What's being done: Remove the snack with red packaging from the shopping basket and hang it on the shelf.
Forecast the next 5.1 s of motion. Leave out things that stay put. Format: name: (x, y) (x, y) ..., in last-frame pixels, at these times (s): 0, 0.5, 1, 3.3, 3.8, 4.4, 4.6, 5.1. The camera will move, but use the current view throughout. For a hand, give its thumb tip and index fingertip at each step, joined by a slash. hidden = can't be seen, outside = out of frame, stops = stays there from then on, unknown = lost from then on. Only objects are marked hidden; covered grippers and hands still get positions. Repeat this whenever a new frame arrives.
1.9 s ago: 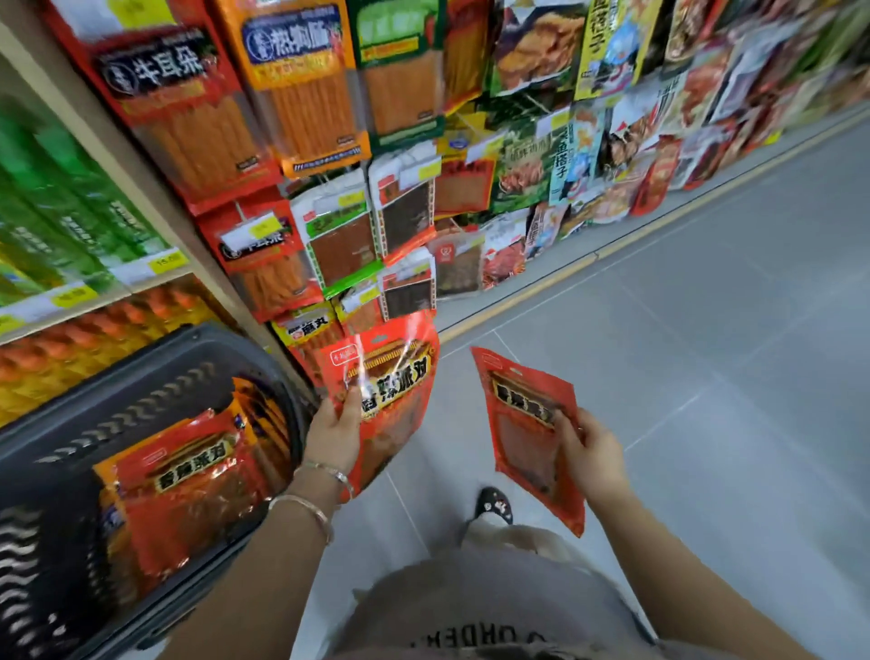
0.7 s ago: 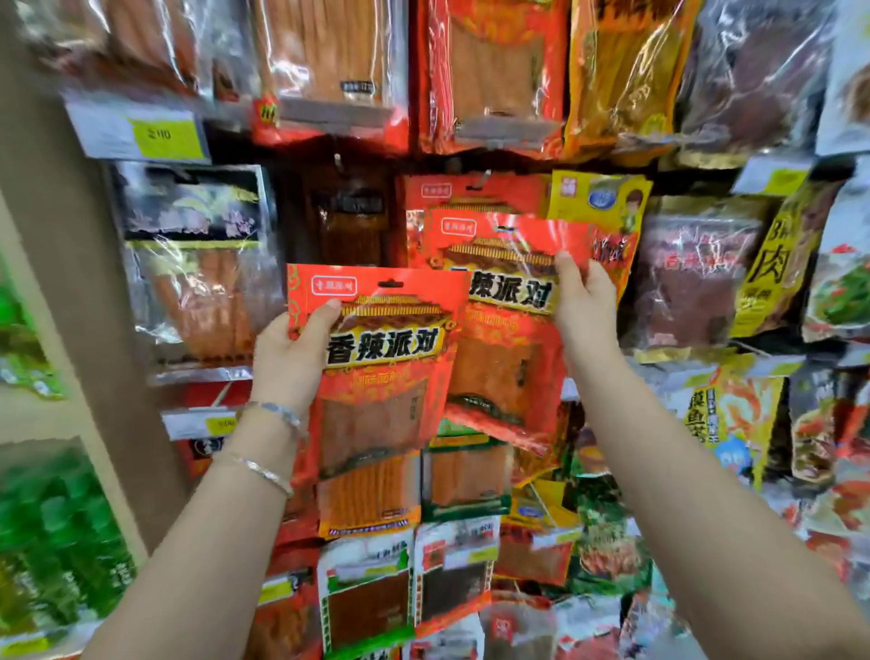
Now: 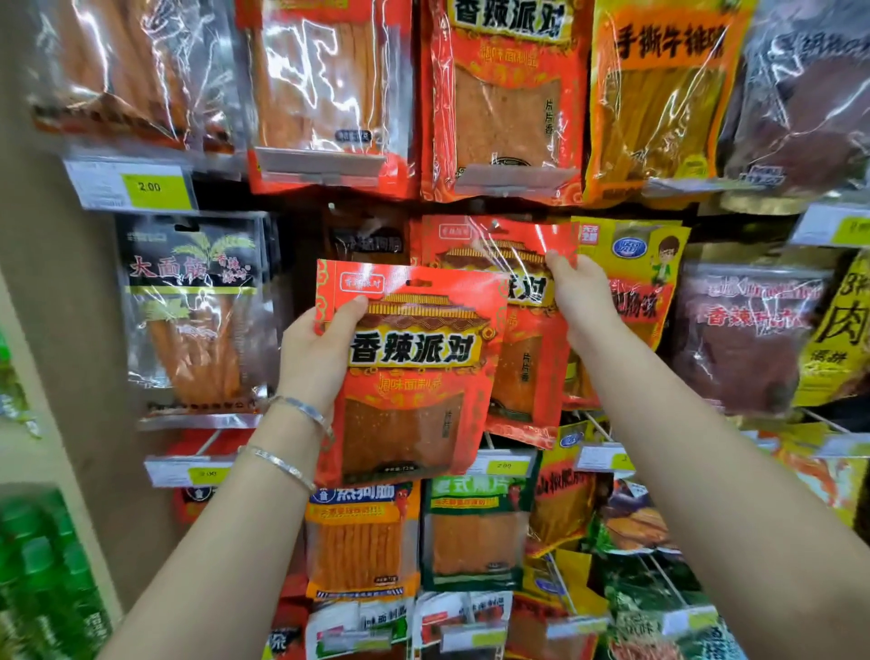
red spicy snack packet: (514, 329) (512, 239) hidden hidden hidden hidden hidden hidden
red spicy snack packet: (405, 373) (456, 359) (501, 311) hidden hidden hidden hidden hidden
left hand: (366, 294)/(371, 303) (417, 280)/(422, 291) (474, 242)/(464, 179) outside unknown
right hand: (550, 249)/(541, 258) (525, 261)/(521, 270) (553, 212)/(552, 214) outside outside outside outside outside

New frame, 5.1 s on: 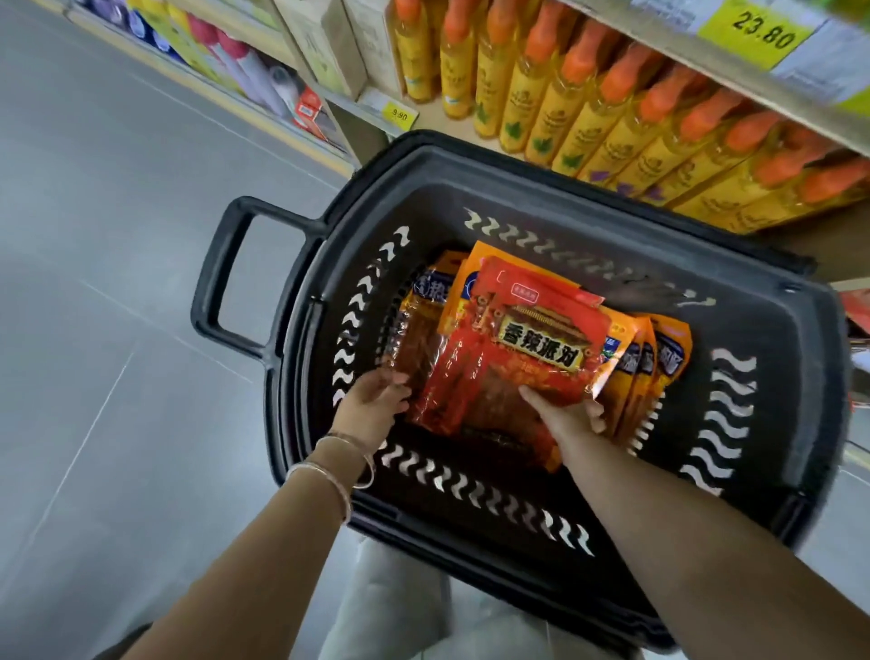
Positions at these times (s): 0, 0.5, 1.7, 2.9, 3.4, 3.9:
red spicy snack packet: (523, 370) (542, 375) (403, 338) outside outside outside
red spicy snack packet: hidden (450, 374) (545, 380) outside outside outside
left hand: (400, 383)/(406, 377) (404, 363)/(410, 360) (381, 336)/(375, 345) outside outside outside
right hand: (518, 388)/(585, 402) (552, 395)/(565, 382) (550, 393)/(577, 392) outside outside outside

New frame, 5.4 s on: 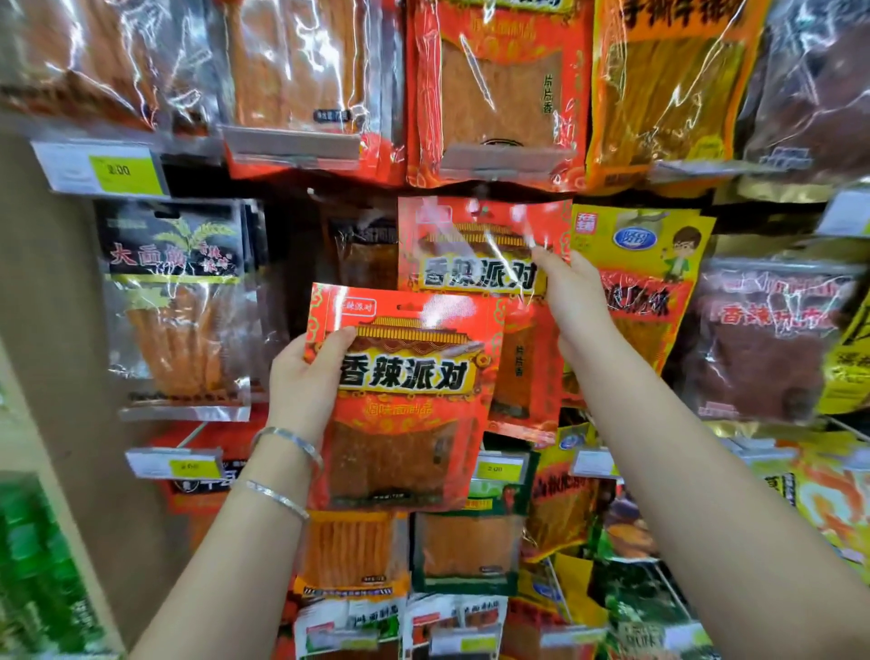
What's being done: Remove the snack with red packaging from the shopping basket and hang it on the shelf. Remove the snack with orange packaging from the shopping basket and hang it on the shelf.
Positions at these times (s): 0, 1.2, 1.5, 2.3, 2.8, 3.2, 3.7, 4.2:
red spicy snack packet: (401, 399) (492, 316) (488, 312) (471, 309) (466, 303) (457, 320) hidden hidden
left hand: (351, 324)/(361, 333) (450, 239)/(436, 163) (449, 239)/(434, 162) (436, 360)/(389, 300) (433, 365)/(395, 307) (396, 476)/(375, 423) outside unknown
right hand: (533, 247)/(531, 253) (543, 213)/(534, 231) (544, 214)/(540, 224) (500, 358)/(547, 305) (497, 367)/(533, 319) (484, 499)/(490, 482) outside outside

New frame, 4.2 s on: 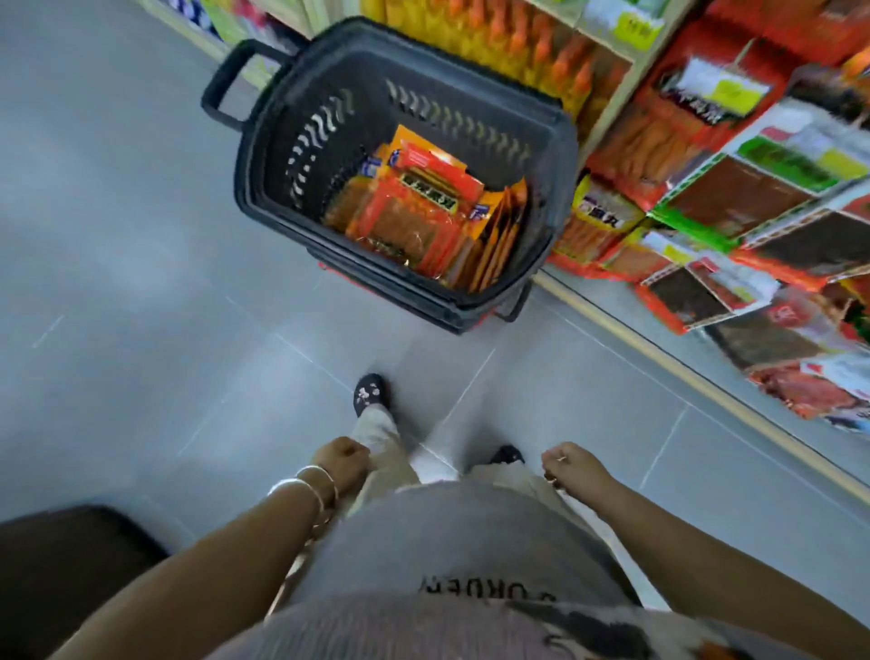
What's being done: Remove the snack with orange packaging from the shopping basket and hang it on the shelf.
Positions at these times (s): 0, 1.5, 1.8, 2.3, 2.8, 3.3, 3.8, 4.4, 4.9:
red spicy snack packet: (415, 211) (424, 211) (422, 180) (356, 154) (363, 168) (369, 129) (349, 80) (513, 322) (655, 410)
red spicy snack packet: hidden hidden (379, 176) (379, 176) (425, 217) (436, 187) (462, 138) (570, 509) (762, 623)
left hand: (366, 454)/(372, 466) (345, 195)/(351, 196) (350, 182)/(351, 183) (342, 159)/(342, 164) (344, 171)/(341, 174) (352, 124)/(351, 145) (334, 115)/(338, 120) (514, 305)/(505, 299) (648, 400)/(641, 379)
right hand: (545, 457)/(548, 472) (418, 226)/(447, 247) (425, 205)/(444, 202) (447, 201)/(456, 221) (416, 226)/(462, 251) (446, 205)/(453, 217) (484, 190)/(479, 213) (568, 518)/(579, 517) (744, 634)/(746, 629)

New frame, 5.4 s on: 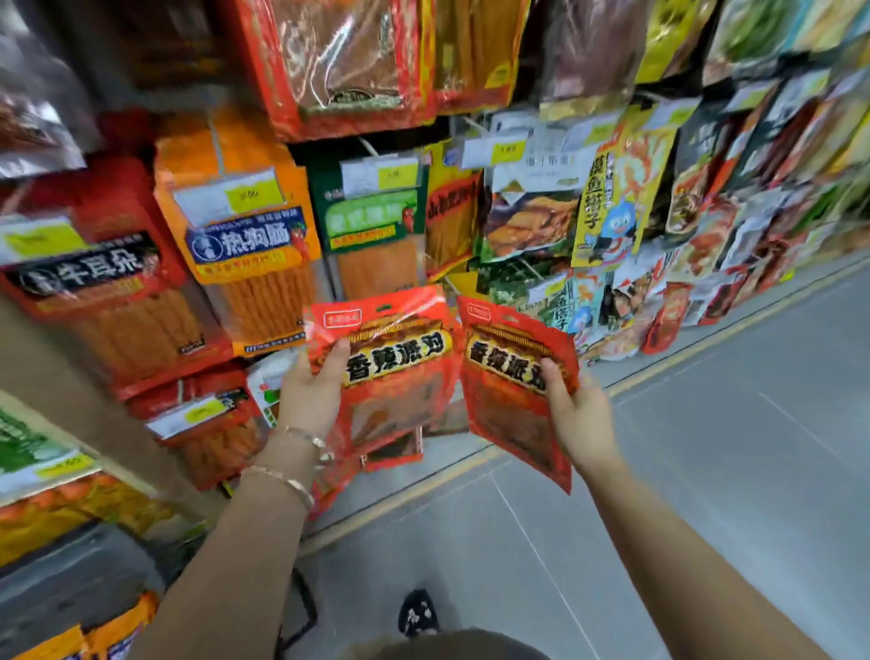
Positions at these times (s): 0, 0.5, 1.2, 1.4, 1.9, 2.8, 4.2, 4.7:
red spicy snack packet: (387, 374) (310, 214) (302, 96) (297, 82) (296, 57) outside (346, 114) hidden
red spicy snack packet: (519, 388) (456, 158) outside outside outside hidden hidden hidden
left hand: (340, 337)/(323, 337) (243, 100)/(246, 125) outside outside outside outside (355, 443)/(359, 436) outside
right hand: (545, 360)/(534, 370) (477, 81)/(470, 105) outside outside outside outside (467, 412)/(467, 403) outside

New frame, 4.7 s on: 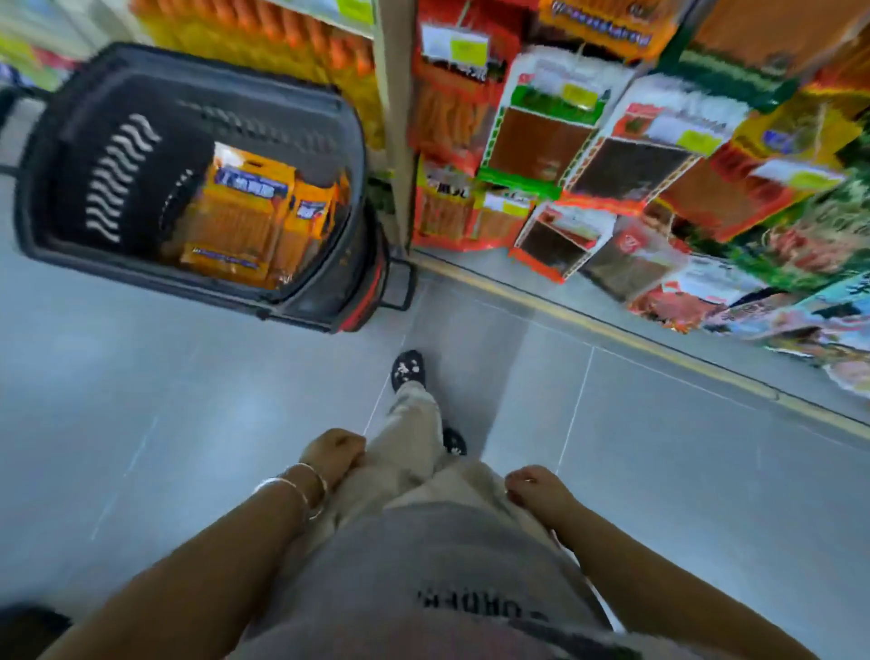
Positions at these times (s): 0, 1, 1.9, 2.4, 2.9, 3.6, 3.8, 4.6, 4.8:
orange hot dog snack packet: (239, 215) (239, 215) (242, 210) (200, 171) (163, 169) (128, 131) (105, 109) (388, 256) (435, 235)
orange hot dog snack packet: hidden hidden hidden hidden (259, 228) (233, 186) (226, 154) (475, 427) (531, 435)
left hand: (362, 445)/(365, 459) (74, 257)/(88, 252) (143, 202)/(145, 198) (156, 166)/(167, 186) (131, 176)/(138, 172) (89, 146)/(89, 144) (68, 110)/(70, 109) (375, 264)/(378, 256) (418, 250)/(426, 231)
right hand: (513, 491)/(516, 502) (218, 232)/(214, 235) (239, 226)/(255, 228) (196, 181)/(219, 191) (266, 215)/(296, 231) (224, 187)/(246, 189) (226, 162)/(232, 158) (504, 438)/(490, 432) (564, 439)/(567, 422)

